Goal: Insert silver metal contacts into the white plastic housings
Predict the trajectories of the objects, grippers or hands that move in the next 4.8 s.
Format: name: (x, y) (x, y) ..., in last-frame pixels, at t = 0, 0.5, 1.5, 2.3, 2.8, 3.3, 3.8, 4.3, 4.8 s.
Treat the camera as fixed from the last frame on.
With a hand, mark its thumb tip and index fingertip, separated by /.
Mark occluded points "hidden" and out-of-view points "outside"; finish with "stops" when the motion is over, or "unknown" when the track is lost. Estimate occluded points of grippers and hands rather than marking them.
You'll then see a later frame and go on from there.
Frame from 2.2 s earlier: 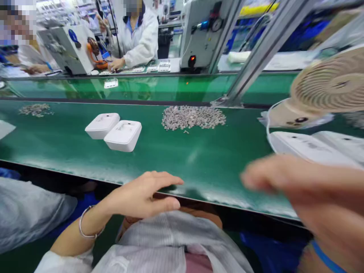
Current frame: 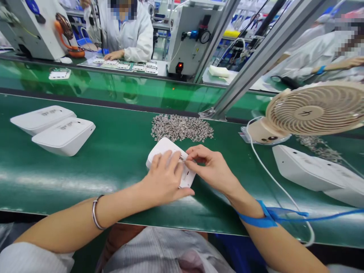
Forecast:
left hand: (193, 187)/(182, 161) (195, 188)/(179, 161) (189, 180)/(179, 155) (188, 178)/(177, 156) (186, 176)/(176, 155) (187, 175)/(175, 152) (187, 178)/(175, 154) stops
right hand: (186, 160)/(188, 163) (188, 158)/(188, 164) (191, 160)/(181, 158) (187, 160)/(179, 159) (182, 154)/(183, 151) stops

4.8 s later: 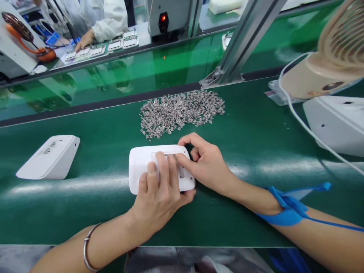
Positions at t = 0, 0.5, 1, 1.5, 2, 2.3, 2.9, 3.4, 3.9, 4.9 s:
white plastic housing: (162, 169) (99, 162) (72, 158) (82, 158) stops
white plastic housing: (337, 125) (337, 125) outside (250, 164) (192, 209) (190, 211) (140, 172) (144, 174) (161, 170) (164, 165)
left hand: (191, 184)/(169, 157) (126, 158)/(106, 158) (125, 145)/(106, 130) (169, 177)/(159, 143) outside/(178, 200) (202, 266)/(179, 199) (174, 184)/(152, 168) (145, 163)/(140, 143) (180, 193)/(172, 164) (193, 188)/(177, 165)
right hand: (179, 152)/(180, 151) (192, 145)/(188, 138) (322, 130)/outside (263, 181)/(280, 161) (126, 140)/(119, 125) (123, 133)/(122, 132) (141, 115)/(138, 118) (183, 148)/(181, 153) (180, 151)/(180, 155) (187, 150)/(178, 154)

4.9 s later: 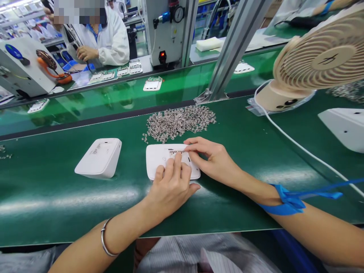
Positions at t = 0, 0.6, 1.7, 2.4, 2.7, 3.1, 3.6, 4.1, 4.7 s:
white plastic housing: (172, 162) (172, 161) (80, 159) (67, 161) stops
white plastic housing: (344, 127) (344, 127) (344, 127) (359, 131) outside (173, 179) (161, 180) stops
left hand: (198, 182)/(183, 164) (193, 178)/(183, 165) (109, 144)/(106, 144) (111, 127)/(106, 125) (118, 128)/(113, 126) (154, 135)/(151, 129) (164, 133)/(150, 117) (159, 126)/(146, 113) (175, 169)/(178, 144)

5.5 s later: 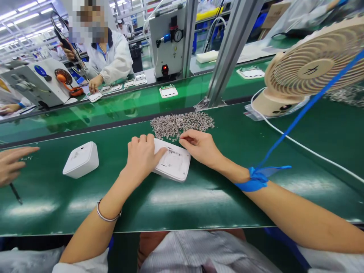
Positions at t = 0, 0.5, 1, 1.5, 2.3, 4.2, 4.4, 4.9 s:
white plastic housing: (168, 159) (165, 162) (162, 162) (161, 162) (161, 162) (95, 149) stops
white plastic housing: hidden hidden hidden hidden hidden hidden (259, 153) (175, 177)
left hand: (162, 149)/(152, 141) (173, 154)/(161, 151) (186, 177)/(175, 161) (186, 175)/(175, 164) (185, 174)/(177, 162) (149, 146)/(143, 142) (158, 148)/(153, 140) (178, 177)/(175, 153)
right hand: (181, 140)/(180, 142) (180, 147)/(178, 151) (176, 152)/(174, 157) (178, 152)/(175, 157) (179, 158)/(172, 161) unknown

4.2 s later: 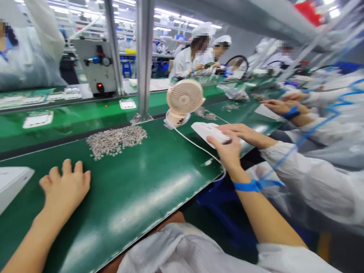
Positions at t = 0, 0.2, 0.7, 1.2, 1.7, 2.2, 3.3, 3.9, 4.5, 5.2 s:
white plastic housing: hidden (166, 156) (115, 196) (116, 207) (112, 195) (114, 178) (106, 177) stops
left hand: (87, 170)/(80, 168) (97, 170)/(92, 163) (121, 194)/(118, 170) (118, 206)/(120, 168) (107, 190)/(105, 169) (131, 198)/(115, 168) (127, 188)/(116, 171) (127, 185)/(115, 168) (128, 185)/(115, 168) (119, 185)/(110, 168)

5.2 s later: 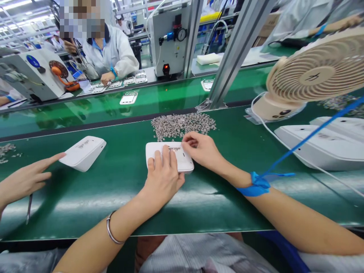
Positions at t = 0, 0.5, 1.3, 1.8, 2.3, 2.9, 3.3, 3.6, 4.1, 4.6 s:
white plastic housing: (169, 157) (160, 152) (44, 161) stops
white plastic housing: (318, 148) (275, 156) (229, 165) (174, 177) (174, 171) (175, 176) (176, 160) (177, 159) (172, 160) (173, 161)
left hand: (178, 169)/(171, 150) (167, 163)/(161, 149) (135, 144)/(125, 139) (167, 167)/(159, 145) (143, 142)/(131, 133) (177, 164)/(170, 147) (164, 149)/(155, 147) (182, 173)/(169, 141) (189, 180)/(178, 159) (195, 180)/(181, 157)

